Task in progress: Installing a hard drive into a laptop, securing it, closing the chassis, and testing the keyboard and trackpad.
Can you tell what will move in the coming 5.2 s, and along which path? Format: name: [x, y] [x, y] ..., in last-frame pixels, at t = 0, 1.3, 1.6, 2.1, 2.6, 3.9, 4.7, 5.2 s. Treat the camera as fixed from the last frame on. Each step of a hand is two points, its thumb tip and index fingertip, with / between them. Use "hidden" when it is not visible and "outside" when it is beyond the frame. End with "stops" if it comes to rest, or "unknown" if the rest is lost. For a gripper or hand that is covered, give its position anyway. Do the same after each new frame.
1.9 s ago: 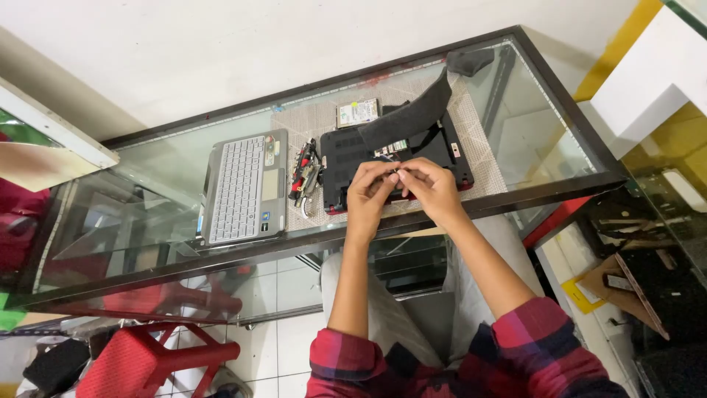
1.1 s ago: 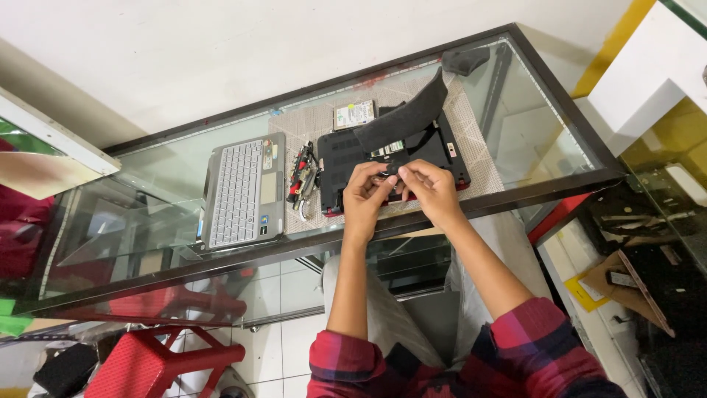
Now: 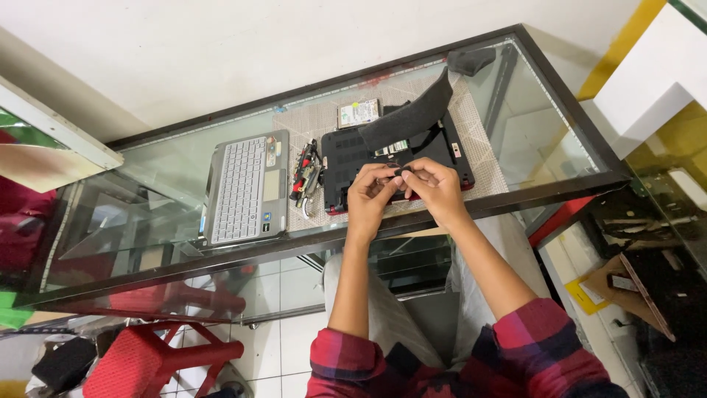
red and black screwdriver: [302, 174] [302, 174] [302, 174] [302, 174] [302, 174] [302, 174] [295, 175] [266, 180]
left hand: [400, 179]/[397, 168] [382, 182]/[381, 163] [384, 186]/[390, 165] [373, 178]/[375, 166] [407, 180]/[405, 163] [289, 175]/[282, 175] [294, 191]/[288, 191] [259, 197]/[250, 192]
right hand: [402, 174]/[400, 174] [426, 160]/[420, 160] [427, 162]/[423, 162] [416, 174]/[425, 179] [416, 171]/[418, 160] [414, 170]/[405, 166] stops

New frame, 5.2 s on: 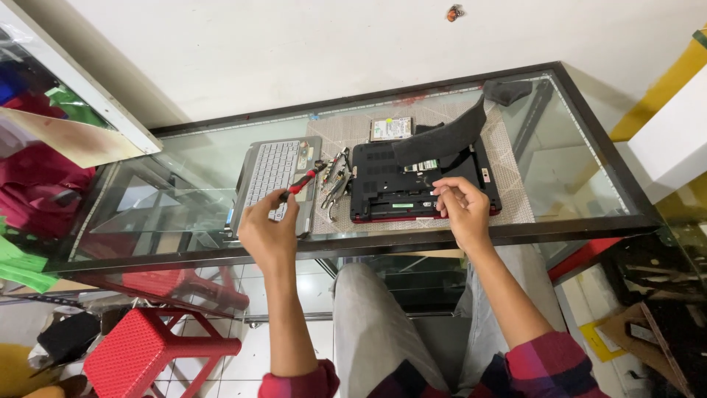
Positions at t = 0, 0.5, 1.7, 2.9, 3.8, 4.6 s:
red and black screwdriver: [304, 181] [441, 194] [447, 178] [447, 180] [445, 179] [449, 174]
black foam strip: [445, 139] [445, 139] [445, 139] [486, 79] [473, 120] [473, 120]
hard drive with metal caddy: [391, 128] [391, 128] [391, 128] [391, 128] [392, 129] [371, 108]
left hand: [291, 197]/[283, 192] [441, 225]/[432, 216] [319, 186]/[320, 175] [423, 93]/[436, 84] [394, 136]/[369, 127] [366, 109]/[352, 110]

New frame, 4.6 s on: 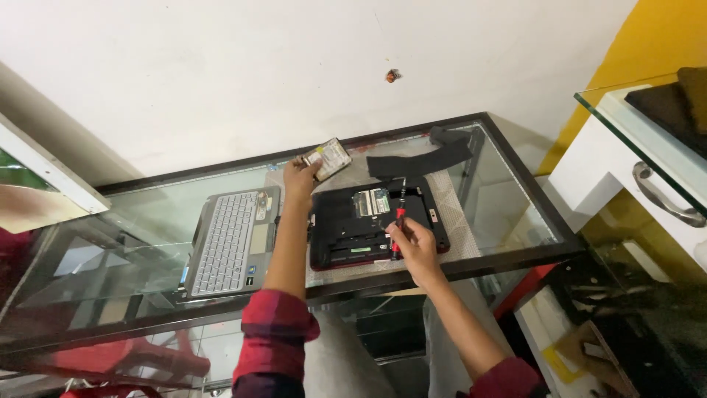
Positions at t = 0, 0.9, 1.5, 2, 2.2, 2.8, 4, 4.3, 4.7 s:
red and black screwdriver: [400, 217] [407, 223] [406, 224] [364, 263] [367, 260] [364, 255] [381, 220] [390, 219] [399, 219]
hard drive with metal caddy: [327, 159] [365, 230] [350, 231] [330, 221] [320, 222] [247, 277] [328, 229] [349, 226] [360, 229]
left hand: [323, 159]/[310, 161] [367, 235]/[352, 230] [355, 228]/[342, 228] [333, 224]/[315, 223] [327, 223]/[311, 222] [250, 283]/[255, 272] [339, 232]/[322, 230] [349, 229]/[335, 219] [355, 230]/[341, 220]
right hand: [387, 227]/[386, 230] [383, 231]/[387, 219] [386, 235]/[384, 230] [367, 269]/[364, 260] [369, 265]/[366, 258] [358, 267]/[363, 258] [370, 223]/[367, 232] [373, 223]/[369, 226] [379, 226]/[376, 223]

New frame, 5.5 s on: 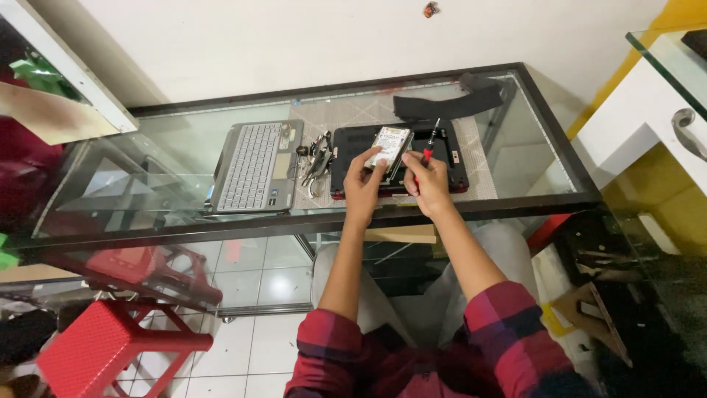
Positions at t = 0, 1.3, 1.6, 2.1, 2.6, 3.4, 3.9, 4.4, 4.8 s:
hard drive with metal caddy: [389, 149] [390, 149] [394, 156] [393, 149] [387, 149] [363, 146] stops
left hand: [382, 160]/[378, 149] [384, 162]/[377, 154] [373, 156]/[386, 157] [396, 172]/[377, 150] [381, 159]/[373, 149] [332, 163]/[361, 166] [375, 170]/[370, 164] [365, 161]/[370, 163] [372, 158]/[371, 150]
right hand: [404, 157]/[401, 154] [403, 156]/[401, 154] [402, 154]/[403, 157] [408, 155]/[406, 153] [409, 155]/[405, 148] [415, 151]/[413, 147] stops

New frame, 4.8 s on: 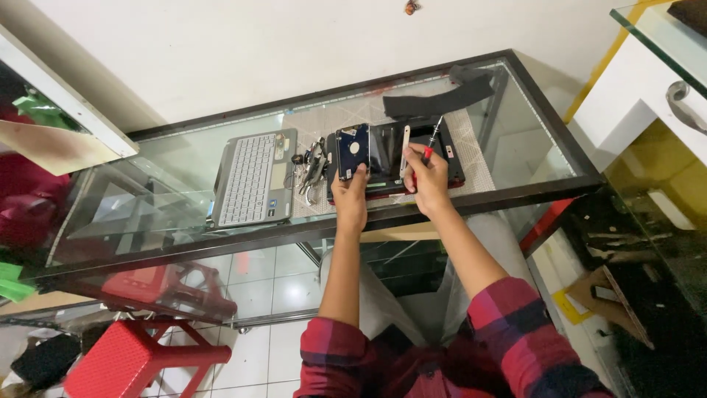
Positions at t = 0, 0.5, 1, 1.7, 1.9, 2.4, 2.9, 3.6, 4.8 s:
red and black screwdriver: [429, 149] [434, 150] [437, 150] [413, 158] [432, 152] [429, 151] [427, 153] [425, 156] [426, 160]
hard drive with metal caddy: [355, 151] [361, 152] [354, 156] [369, 155] [369, 158] [382, 156] [382, 150] [361, 161] [365, 158]
left hand: [364, 162]/[362, 153] [371, 169]/[354, 156] [368, 165]/[352, 156] [371, 164]/[364, 158] [364, 163]/[363, 162] [374, 164]/[361, 154] [395, 170]/[377, 152] [362, 167]/[340, 154] [371, 163]/[340, 148]
right hand: [407, 151]/[406, 148] [411, 148]/[409, 146] [405, 154]/[407, 149] [390, 164]/[383, 161] [399, 161]/[398, 153] [394, 161]/[396, 158] [393, 160]/[392, 155] [389, 171]/[389, 160] [389, 169]/[393, 159]

